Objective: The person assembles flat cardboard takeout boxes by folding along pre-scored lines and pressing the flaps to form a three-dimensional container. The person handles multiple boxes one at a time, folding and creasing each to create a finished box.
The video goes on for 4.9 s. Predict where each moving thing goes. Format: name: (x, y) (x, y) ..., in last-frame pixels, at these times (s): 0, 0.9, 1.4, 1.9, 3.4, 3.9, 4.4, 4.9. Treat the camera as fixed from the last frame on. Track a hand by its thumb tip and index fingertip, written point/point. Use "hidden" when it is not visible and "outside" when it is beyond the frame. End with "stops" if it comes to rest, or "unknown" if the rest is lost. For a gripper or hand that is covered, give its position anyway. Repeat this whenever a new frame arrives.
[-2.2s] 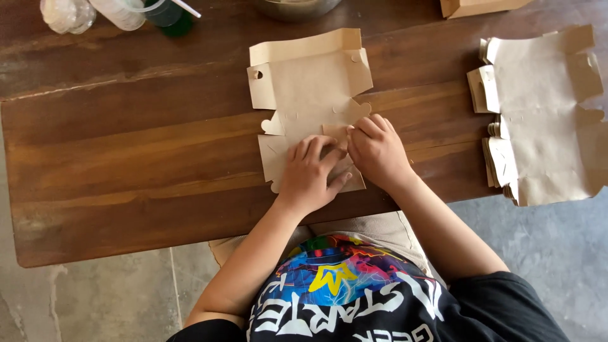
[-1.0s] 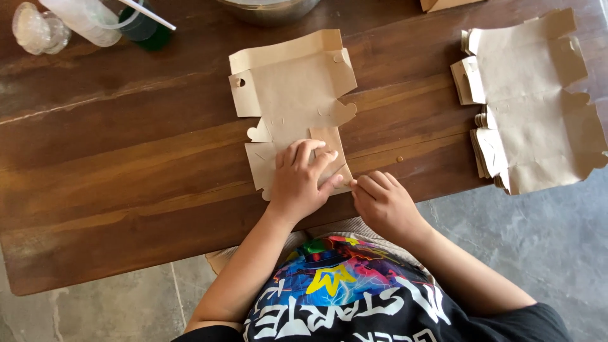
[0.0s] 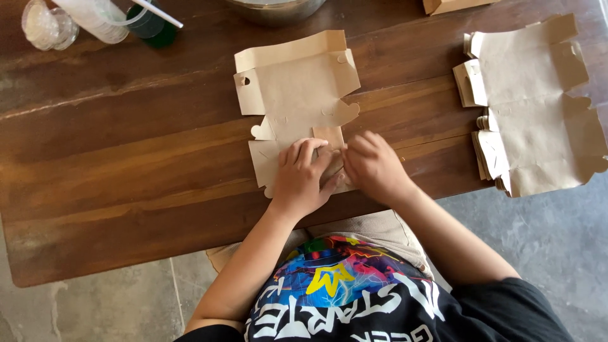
left hand: (338, 178)/(332, 158) (339, 175)/(335, 158) (343, 175)/(336, 154) (343, 176)/(336, 155) (320, 179)/(313, 157) (266, 182)/(246, 159) (304, 187)/(294, 167) (301, 191)/(287, 172)
right hand: (344, 152)/(354, 162) (337, 131)/(349, 140) (349, 179)/(359, 184) (349, 174)/(360, 182) (328, 147)/(326, 140) (315, 163)/(313, 143) (316, 166)/(304, 137) (314, 173)/(297, 156)

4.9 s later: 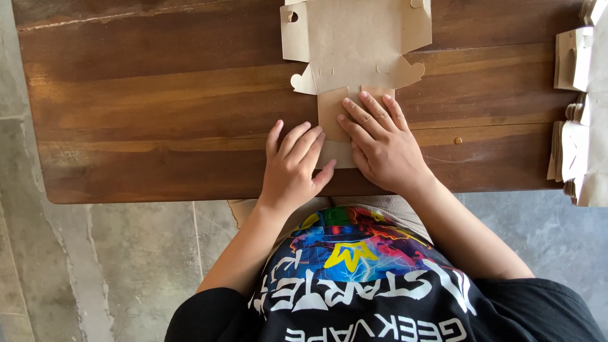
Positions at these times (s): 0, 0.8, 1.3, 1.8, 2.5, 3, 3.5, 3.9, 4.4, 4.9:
left hand: (336, 159)/(324, 135) (349, 177)/(325, 135) (350, 184)/(325, 140) (348, 154)/(324, 108) (347, 159)/(324, 112) (348, 145)/(324, 102) (345, 159)/(325, 116) (342, 180)/(323, 138) (345, 150)/(323, 108) (347, 144)/(321, 103)

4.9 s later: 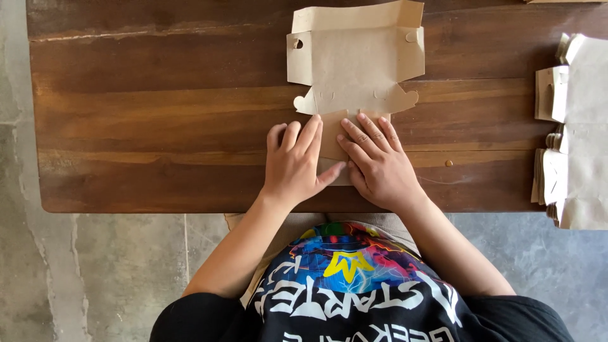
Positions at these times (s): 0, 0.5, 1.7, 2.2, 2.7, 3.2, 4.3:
left hand: (344, 162)/(321, 123) (344, 187)/(321, 146) (345, 194)/(324, 154) (315, 179)/(302, 137) (306, 186)/(306, 154) (317, 175)/(318, 175) (318, 165)/(319, 157)
right hand: (350, 165)/(338, 139) (351, 164)/(339, 138) (350, 164)/(339, 139) (350, 165)/(339, 139) (335, 174)/(338, 140) (334, 169)/(338, 142) (332, 168)/(340, 143)

